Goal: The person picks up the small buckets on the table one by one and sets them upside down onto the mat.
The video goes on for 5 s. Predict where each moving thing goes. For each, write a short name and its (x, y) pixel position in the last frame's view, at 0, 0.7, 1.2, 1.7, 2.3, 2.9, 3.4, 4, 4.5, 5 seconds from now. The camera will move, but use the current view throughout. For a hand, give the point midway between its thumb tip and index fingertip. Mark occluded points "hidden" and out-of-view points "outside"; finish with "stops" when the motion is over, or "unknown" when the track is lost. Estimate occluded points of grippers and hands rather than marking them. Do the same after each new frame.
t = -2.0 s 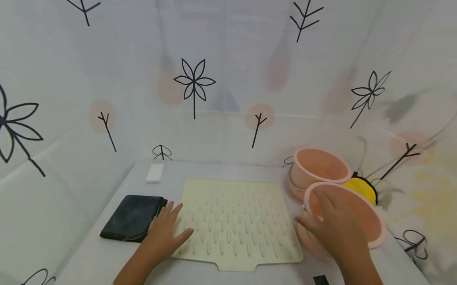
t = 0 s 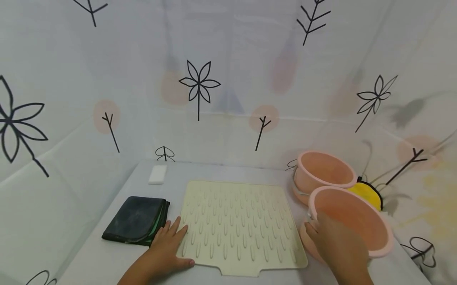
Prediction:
small pink bucket: (346, 225) (343, 220) (334, 216) (314, 212) (292, 206) (271, 201) (262, 196) (257, 199) (253, 202) (253, 205)
right hand: (320, 230) (329, 226) (327, 227) (316, 227) (305, 223) (293, 221) (284, 215) (282, 214) (277, 217) (278, 217)

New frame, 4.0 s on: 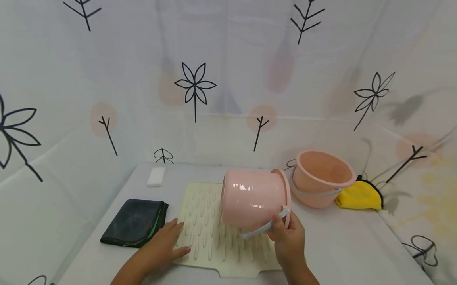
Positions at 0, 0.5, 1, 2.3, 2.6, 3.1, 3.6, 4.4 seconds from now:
small pink bucket: (255, 199) (250, 203) (250, 206) (245, 205) (237, 200) (225, 197) (209, 193) (181, 189)
left hand: (194, 237) (212, 205) (228, 196) (227, 199) (220, 195) (208, 194) (193, 189) (166, 184)
right hand: (280, 215) (275, 218) (276, 218) (280, 223) (289, 221) (292, 237) (300, 256) (301, 257)

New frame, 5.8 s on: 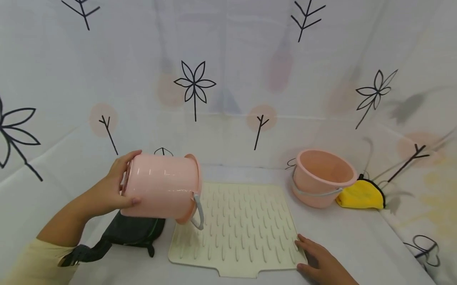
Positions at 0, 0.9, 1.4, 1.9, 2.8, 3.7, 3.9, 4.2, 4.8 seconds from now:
small pink bucket: (162, 188) (180, 200) (202, 202) (203, 200) (208, 200) stops
left hand: (148, 176) (180, 186) (207, 187) (217, 182) (230, 181) (217, 175) (202, 180) (183, 193) (192, 234)

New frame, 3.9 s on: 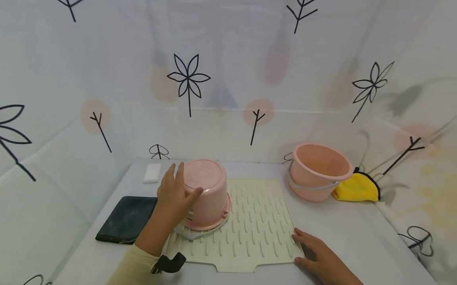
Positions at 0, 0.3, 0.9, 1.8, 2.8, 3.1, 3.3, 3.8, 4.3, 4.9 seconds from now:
left hand: (198, 176) (179, 189) (189, 231) (192, 244) stops
right hand: (298, 250) (298, 250) (298, 250) (298, 250) (301, 240) (314, 220) (321, 206) (330, 185) (325, 181) (319, 183)

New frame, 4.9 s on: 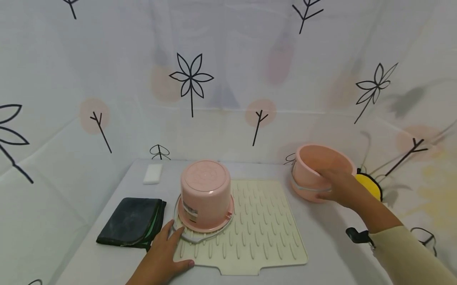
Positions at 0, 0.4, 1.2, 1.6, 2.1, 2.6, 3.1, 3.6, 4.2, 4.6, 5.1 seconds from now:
small pink bucket: (322, 173) (323, 174) (323, 173) (323, 173) (319, 174) (304, 178) (291, 186) (287, 194) stops
right hand: (322, 185) (323, 185) (325, 190) (326, 192) (325, 197) (317, 197) (313, 202) (309, 208) (307, 208) (308, 208) (310, 211)

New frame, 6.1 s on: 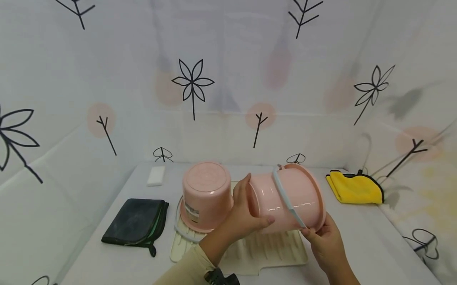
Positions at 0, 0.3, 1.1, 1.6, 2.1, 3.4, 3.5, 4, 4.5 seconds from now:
small pink bucket: (286, 199) (285, 198) (270, 167) (262, 160) (261, 161) (264, 193) (264, 193) stops
left hand: (268, 195) (268, 194) (253, 162) (250, 149) (259, 144) (286, 175) (286, 176) (287, 177) (291, 180)
right hand: (309, 215) (310, 215) (297, 232) (300, 249) stops

